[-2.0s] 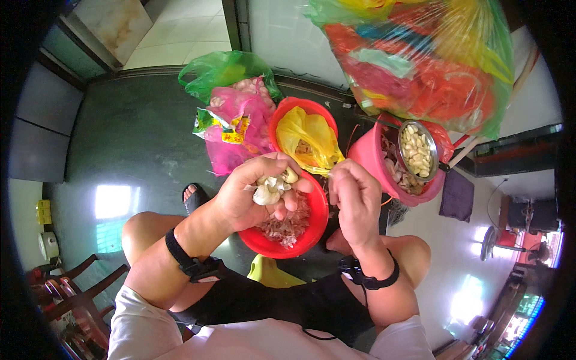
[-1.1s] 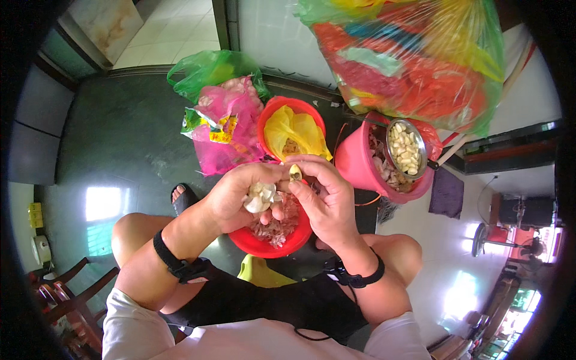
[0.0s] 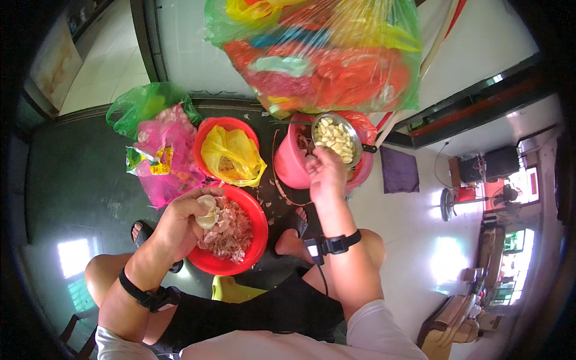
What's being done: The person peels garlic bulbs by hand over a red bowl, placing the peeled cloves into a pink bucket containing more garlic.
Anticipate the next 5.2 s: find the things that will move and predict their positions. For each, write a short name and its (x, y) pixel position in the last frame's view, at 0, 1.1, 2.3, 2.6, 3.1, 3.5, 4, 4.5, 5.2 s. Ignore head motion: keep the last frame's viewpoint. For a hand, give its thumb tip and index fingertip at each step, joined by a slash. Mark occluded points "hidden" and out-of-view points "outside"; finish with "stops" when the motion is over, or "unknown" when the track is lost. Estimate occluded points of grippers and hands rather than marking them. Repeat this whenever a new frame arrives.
partly split garlic bulb: (207, 212) (209, 197) (193, 193) (195, 194) (194, 196) (209, 212) (195, 206) hidden hidden
pale garlic clove: hidden hidden (215, 186) (214, 187) (237, 177) (219, 194) (213, 193) hidden hidden
left hand: (207, 204)/(220, 192) (208, 181)/(209, 180) (222, 200)/(215, 180) (215, 197)/(210, 185) (204, 204)/(206, 193) (225, 213)/(213, 185) (210, 200)/(211, 183) (209, 217)/(215, 206) (209, 226)/(217, 215)
right hand: (320, 145)/(321, 147) (208, 207)/(215, 187) (229, 177)/(220, 175) (216, 191)/(215, 182) (237, 172)/(226, 178) (222, 184)/(224, 187) (226, 188)/(220, 184) (224, 209)/(221, 206) (230, 215)/(219, 215)

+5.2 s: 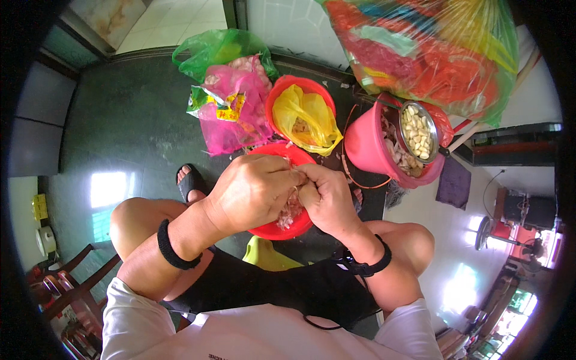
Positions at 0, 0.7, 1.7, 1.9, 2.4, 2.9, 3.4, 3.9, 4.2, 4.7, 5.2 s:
partly split garlic bulb: hidden (262, 161) hidden hidden (280, 154) (278, 164) (279, 167) (270, 186) (267, 184) (264, 165) (275, 165)
pale garlic clove: hidden (291, 161) (299, 159) (303, 161) (305, 145) (309, 148) (302, 154) (291, 175) (290, 172) (291, 156) (299, 153)
left hand: (285, 188)/(299, 177) (290, 172)/(293, 158) (290, 164)/(298, 149) (290, 166)/(301, 153) (306, 155)/(309, 140) (297, 157)/(308, 145) (300, 166)/(306, 150) (285, 157)/(295, 169) (282, 158)/(291, 165) (288, 165)/(295, 146) (298, 162)/(302, 144)
right hand: (307, 180)/(295, 177) (300, 165)/(306, 174) (311, 163)/(310, 159) (314, 163)/(315, 160) (328, 154)/(326, 158) (308, 157)/(316, 145) (325, 152)/(322, 152) (295, 183)/(290, 149) (291, 179)/(289, 157) (300, 160)/(297, 151) (308, 155)/(307, 146)

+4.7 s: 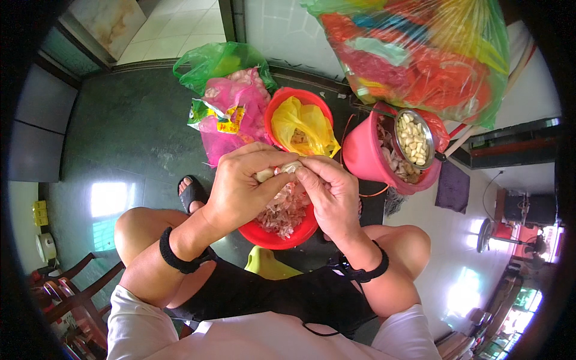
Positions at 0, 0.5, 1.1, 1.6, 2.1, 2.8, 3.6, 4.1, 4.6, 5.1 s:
partly split garlic bulb: (265, 175) (274, 176) (273, 175) (261, 164) (279, 186) hidden hidden hidden (267, 195) (269, 204)
pale garlic clove: (290, 167) (298, 164) (302, 170) (285, 158) hidden hidden hidden hidden (289, 177) (294, 182)
left hand: (287, 176)/(294, 157) (296, 173)/(300, 155) (301, 176)/(306, 164) (284, 156)/(290, 147) (293, 182)/(290, 174) (294, 187)/(298, 173) (287, 198)/(297, 182) (292, 177)/(294, 168) (284, 157)/(297, 170) (295, 169)/(296, 179)
right hand: (299, 171)/(296, 162) (306, 166)/(305, 157) (317, 161)/(312, 162) (300, 177)/(301, 177) (297, 185)/(301, 183) (297, 191)/(299, 189) (290, 199)/(292, 197) (297, 188)/(300, 201) (315, 181)/(312, 185) (301, 190)/(306, 178)

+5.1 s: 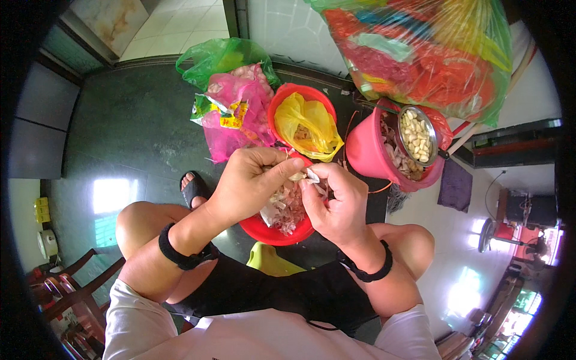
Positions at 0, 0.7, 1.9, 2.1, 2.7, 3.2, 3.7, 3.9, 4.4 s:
partly split garlic bulb: (273, 197) hidden (279, 199) (281, 198) hidden hidden (269, 168) (263, 163) (281, 183)
left hand: (299, 163)/(300, 173) (299, 171)/(288, 173) (299, 163)/(299, 168) (299, 163)/(302, 164) (303, 174)/(306, 162) (309, 178)/(314, 168) (297, 159)/(300, 158) (291, 153)/(296, 152) (293, 148)/(302, 159)
right hand: (304, 184)/(310, 171) (295, 187)/(302, 185) (293, 188)/(308, 177) (292, 185)/(308, 176) (307, 178)/(293, 182) (306, 183)/(294, 175) (309, 185)/(299, 184) (312, 178)/(306, 180) (301, 180)/(309, 163)

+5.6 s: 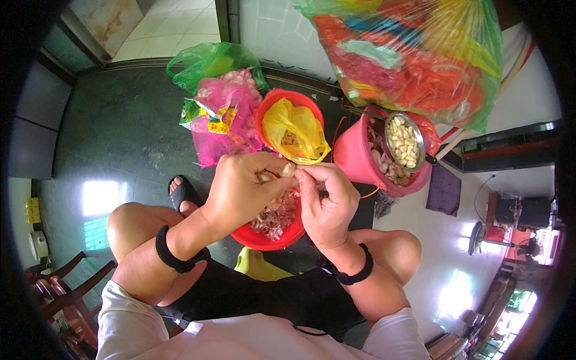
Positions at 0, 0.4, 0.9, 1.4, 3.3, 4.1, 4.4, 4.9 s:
partly split garlic bulb: (265, 177) (250, 164) hidden hidden (267, 180) (265, 175) stops
pale garlic clove: (288, 169) (274, 154) (287, 174) (289, 176) (293, 169) (283, 152) (292, 162) (296, 165)
left hand: (289, 179)/(284, 170) (278, 166)/(280, 149) (282, 180)/(291, 159) (283, 182)/(288, 165) (287, 178)/(295, 156) (280, 155)/(293, 140) (286, 168)/(294, 149) (293, 173)/(297, 156)
right hand: (298, 172)/(305, 169) (316, 177)/(310, 175) (297, 176)/(297, 174) (297, 177)/(300, 173) (303, 167)/(306, 164) (302, 170)/(305, 168) (307, 164)/(311, 157) (308, 160)/(312, 157)

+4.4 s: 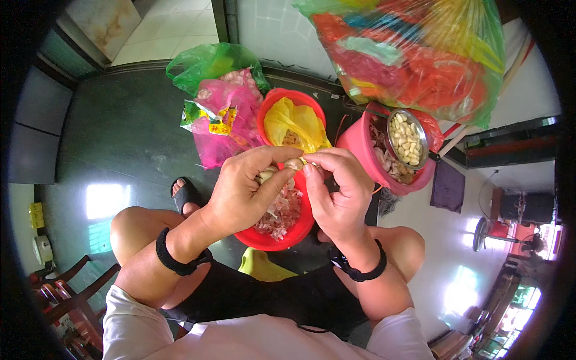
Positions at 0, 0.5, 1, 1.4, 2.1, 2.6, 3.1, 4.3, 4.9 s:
partly split garlic bulb: (266, 175) (271, 176) (270, 175) (253, 163) (264, 171) (271, 176) (266, 178) (269, 174) (261, 173)
pale garlic clove: (294, 164) (298, 167) (298, 166) (278, 148) (289, 168) (301, 166) (292, 169) (299, 165) (289, 163)
left hand: (288, 170)/(296, 151) (295, 175)/(299, 158) (294, 175)/(295, 155) (278, 156)/(284, 136) (283, 175)/(291, 154) (295, 177)/(303, 155) (287, 178)/(296, 154) (295, 175)/(299, 154) (286, 172)/(296, 150)

